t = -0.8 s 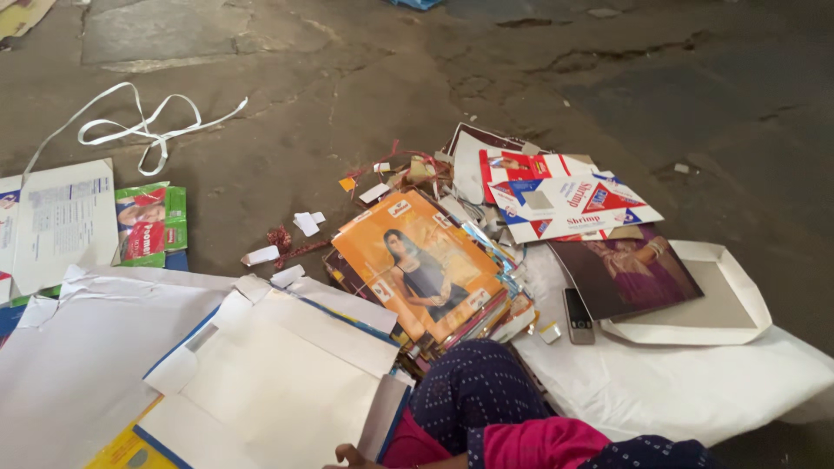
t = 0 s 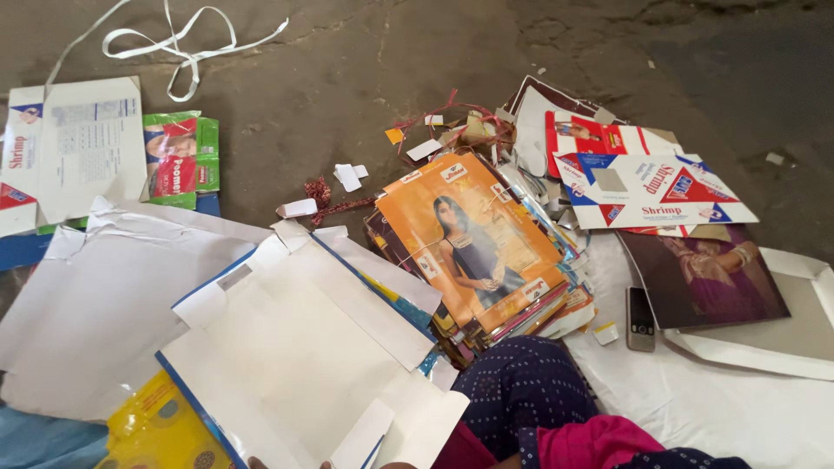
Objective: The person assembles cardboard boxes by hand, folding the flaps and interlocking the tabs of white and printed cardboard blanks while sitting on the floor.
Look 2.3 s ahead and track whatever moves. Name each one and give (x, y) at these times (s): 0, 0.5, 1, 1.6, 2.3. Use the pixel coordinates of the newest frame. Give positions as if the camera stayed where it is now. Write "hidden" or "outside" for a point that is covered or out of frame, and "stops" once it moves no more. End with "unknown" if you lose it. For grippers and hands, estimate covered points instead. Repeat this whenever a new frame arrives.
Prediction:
white cardboard box blank with blue edges: (325, 381) (329, 376) (291, 366) (302, 403) (325, 405)

